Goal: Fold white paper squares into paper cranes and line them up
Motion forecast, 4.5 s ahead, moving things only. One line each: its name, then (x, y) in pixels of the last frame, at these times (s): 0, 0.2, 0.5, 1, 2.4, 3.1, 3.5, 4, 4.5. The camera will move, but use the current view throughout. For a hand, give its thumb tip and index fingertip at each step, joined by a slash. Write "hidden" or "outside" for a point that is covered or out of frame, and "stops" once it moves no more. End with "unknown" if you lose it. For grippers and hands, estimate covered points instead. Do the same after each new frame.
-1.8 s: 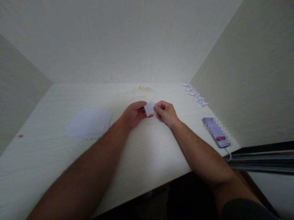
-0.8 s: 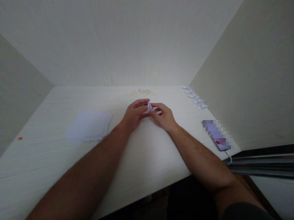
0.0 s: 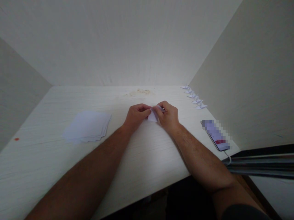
left hand: (153, 110)/(152, 109) (152, 111)/(151, 111) (152, 111)/(152, 113) (150, 112)/(149, 115) (151, 110)/(149, 113) (151, 112)/(150, 115) stops
right hand: (153, 107)/(155, 109) (154, 108)/(155, 110) (155, 109)/(157, 114) (153, 111)/(151, 110) (154, 113)/(155, 113) (154, 114)/(155, 115) (155, 111)/(157, 114) (154, 111)/(154, 113) (153, 112)/(153, 114)

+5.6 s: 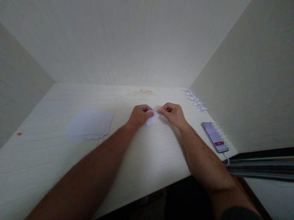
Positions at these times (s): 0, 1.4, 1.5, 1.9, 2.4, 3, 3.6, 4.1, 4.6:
partly folded white paper: (153, 117) (154, 118) (153, 116) (154, 115) (154, 112) (154, 112) (155, 111) stops
left hand: (154, 114)/(153, 114) (155, 112)/(153, 114) (155, 111)/(153, 113) (153, 109)/(152, 113) (154, 109)/(152, 112) (154, 108)/(151, 112) (155, 110)/(152, 112) stops

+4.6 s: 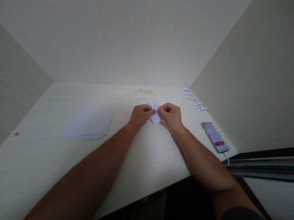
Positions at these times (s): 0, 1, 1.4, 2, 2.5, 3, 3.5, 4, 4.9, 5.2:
partly folded white paper: (156, 113) (155, 113) (155, 113) (157, 119) (158, 121) (159, 120) (159, 120) (158, 121) (158, 107) (158, 110)
left hand: (156, 111)/(153, 114) (156, 111)/(153, 114) (156, 111)/(153, 114) (159, 113)/(154, 117) (159, 115)/(154, 118) (158, 116)/(154, 118) (158, 117)/(154, 119) (159, 116)/(154, 119) (156, 111)/(154, 112) (155, 112)/(153, 115)
right hand: (158, 109)/(159, 111) (158, 109)/(159, 112) (158, 110)/(160, 112) (153, 114)/(156, 112) (154, 114)/(156, 112) (156, 109)/(158, 111) (165, 102)/(164, 104) (155, 110)/(157, 113) (160, 105)/(159, 110) (158, 110)/(159, 113)

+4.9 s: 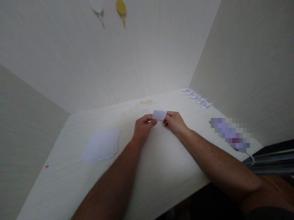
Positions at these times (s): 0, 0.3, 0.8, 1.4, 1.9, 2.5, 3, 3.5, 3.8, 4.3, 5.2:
partly folded white paper: (159, 116) (160, 118) (163, 120) (163, 123) (160, 125) (159, 126) (159, 125) (159, 125) (159, 124) (158, 122) (157, 122)
right hand: (161, 113)/(162, 118) (159, 119)/(162, 121) (163, 119)/(163, 120) (163, 121)/(162, 123) (163, 122)/(162, 121) (164, 121)/(161, 122) (162, 120)/(162, 119) (158, 119)/(161, 120) (158, 118)/(161, 119) (158, 118)/(159, 118) (161, 117)/(164, 118)

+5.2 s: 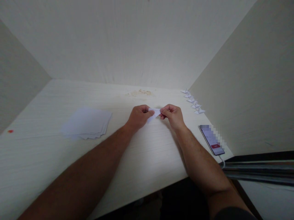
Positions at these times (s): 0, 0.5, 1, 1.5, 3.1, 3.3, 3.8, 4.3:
partly folded white paper: (154, 114) (156, 121) (156, 120) (149, 109) (158, 113) (157, 113) (158, 112) (157, 108)
left hand: (155, 112)/(149, 116) (158, 119)/(152, 122) (158, 117)/(152, 120) (152, 108)/(147, 111) (155, 113)/(158, 108) (154, 110)/(155, 111) (156, 109)/(153, 111) (156, 108)/(152, 110)
right hand: (160, 110)/(161, 112) (156, 115)/(158, 117) (155, 113)/(159, 117) (163, 105)/(165, 109) unknown

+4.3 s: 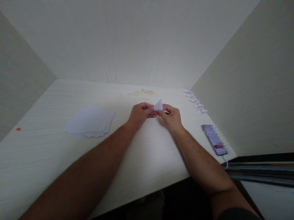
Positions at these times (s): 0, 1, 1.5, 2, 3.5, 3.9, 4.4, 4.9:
partly folded white paper: (158, 107) (158, 107) (157, 107) (156, 107) (156, 109) (156, 110) (156, 111) (156, 112)
right hand: (158, 111)/(157, 110) (155, 111)/(155, 113) (155, 113)/(155, 113) (159, 109)/(160, 110) (158, 108)/(160, 105) (158, 109)/(160, 109) (160, 108)/(161, 108) (158, 110)/(160, 112)

